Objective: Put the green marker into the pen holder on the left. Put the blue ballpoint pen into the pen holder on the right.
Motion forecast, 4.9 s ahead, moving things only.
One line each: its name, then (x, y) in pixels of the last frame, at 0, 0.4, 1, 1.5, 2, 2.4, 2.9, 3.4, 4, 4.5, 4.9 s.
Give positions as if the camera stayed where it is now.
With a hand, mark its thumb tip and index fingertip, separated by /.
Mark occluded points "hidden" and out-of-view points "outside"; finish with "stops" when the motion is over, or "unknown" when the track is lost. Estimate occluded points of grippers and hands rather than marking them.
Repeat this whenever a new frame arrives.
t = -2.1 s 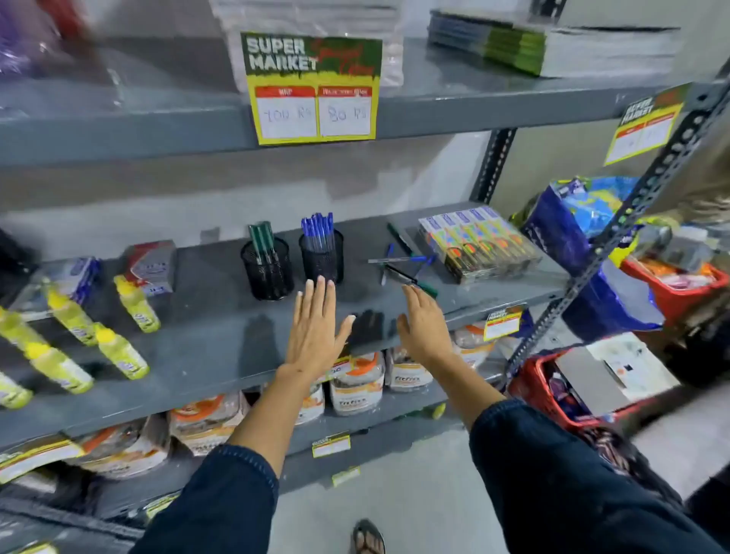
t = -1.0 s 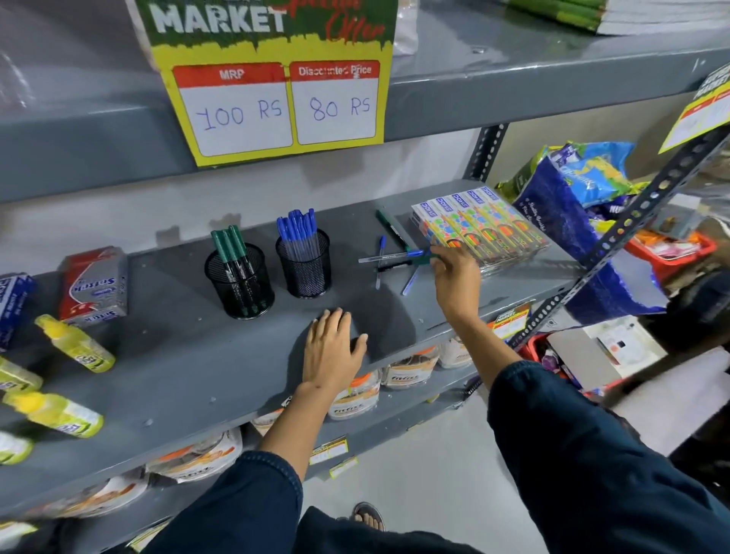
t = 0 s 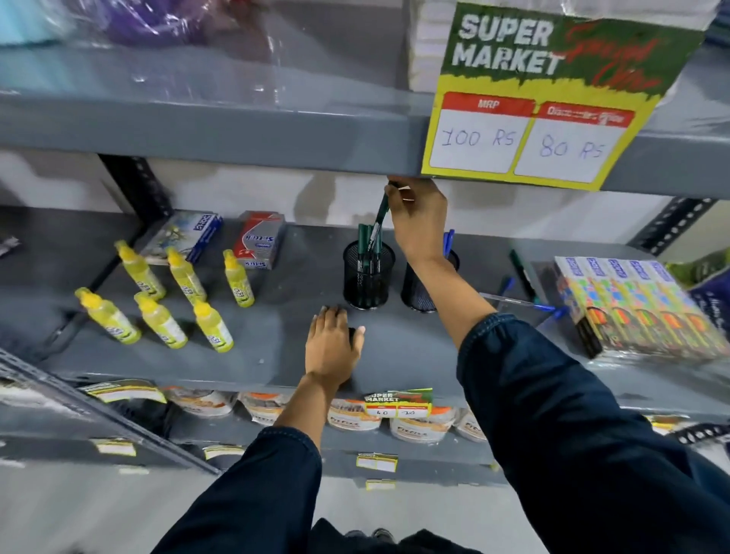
green marker: (379, 219) (370, 250) hidden hidden hidden hidden hidden hidden hidden hidden hidden
green marker: (524, 275) (524, 275) (524, 275) (524, 275) (521, 266) (529, 254) (450, 254) (371, 243) (375, 253) hidden hidden
left hand: (358, 327)/(340, 312) (358, 332)/(340, 317) (427, 348)/(414, 339) (486, 353)/(478, 325) (486, 352)/(480, 327) (487, 353)/(480, 328) (417, 343)/(414, 329) (371, 339)/(361, 322) (371, 339)/(361, 322) (453, 349)/(448, 327) (478, 349)/(472, 322)
right hand: (395, 188)/(390, 189) (373, 238)/(367, 227) (478, 246)/(470, 238) (539, 288)/(538, 286) (534, 286)/(528, 283) (525, 268)/(561, 236) (440, 268)/(475, 211) (372, 246)/(380, 212) (391, 238)/(399, 197) (516, 312)/(514, 302) (525, 315)/(527, 294)

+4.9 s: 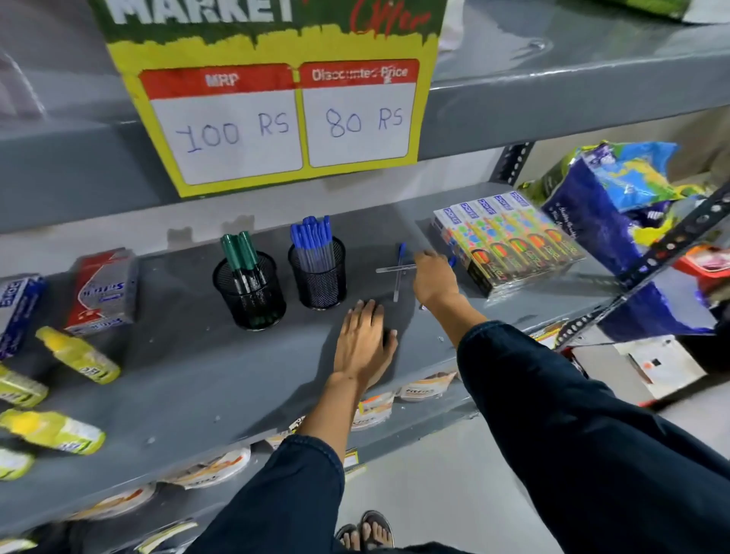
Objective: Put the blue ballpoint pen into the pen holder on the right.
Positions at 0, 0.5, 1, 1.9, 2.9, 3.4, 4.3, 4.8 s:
blue ballpoint pen: (409, 267) (407, 268) (403, 241) (323, 248) hidden hidden hidden hidden
blue ballpoint pen: (399, 272) (399, 272) (399, 272) (399, 272) (389, 330) (332, 209) hidden hidden
blue ballpoint pen: (435, 288) (435, 288) (435, 288) (435, 288) (435, 288) (435, 288) (421, 292) (380, 332)
left hand: (389, 327)/(377, 303) (391, 328)/(380, 305) (380, 329)/(369, 309) (320, 345)/(311, 330) stops
right hand: (423, 277)/(419, 256) (439, 269)/(426, 259) (408, 228)/(412, 216) (333, 227)/(329, 196) (391, 302)/(387, 290) (340, 201)/(338, 158) (409, 287)/(421, 286) (385, 307)/(400, 283)

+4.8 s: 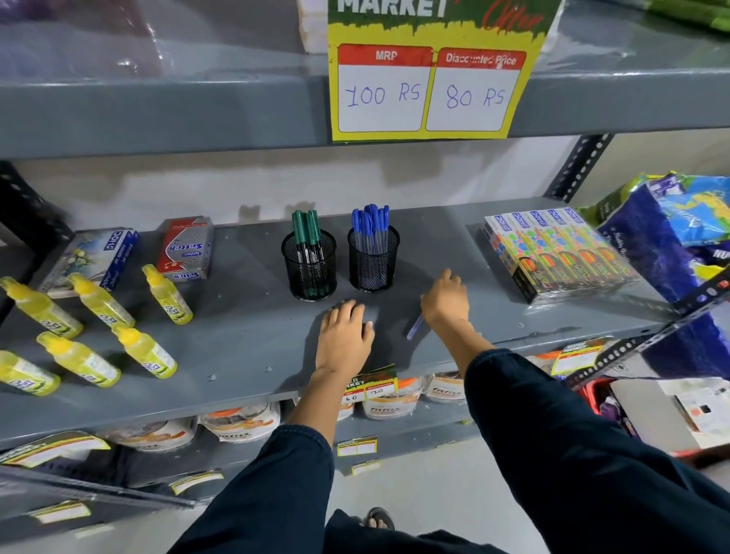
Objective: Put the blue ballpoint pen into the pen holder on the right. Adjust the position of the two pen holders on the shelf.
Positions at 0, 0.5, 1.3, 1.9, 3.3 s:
blue ballpoint pen: (427, 313) (399, 199) hidden hidden hidden
black mesh holder with green markers: (309, 265) (309, 265) (309, 265) (315, 265) (324, 331)
black mesh holder with blue pens: (373, 258) (373, 258) (373, 258) (374, 259) (387, 324)
left hand: (366, 320)/(359, 304) (364, 322)/(359, 304) (365, 324)/(359, 307) (340, 265)/(276, 228) (353, 335)/(282, 290)
right hand: (429, 297)/(445, 278) (408, 189)/(414, 155) (385, 220)/(379, 190) (370, 265)/(377, 251) (386, 336)/(397, 304)

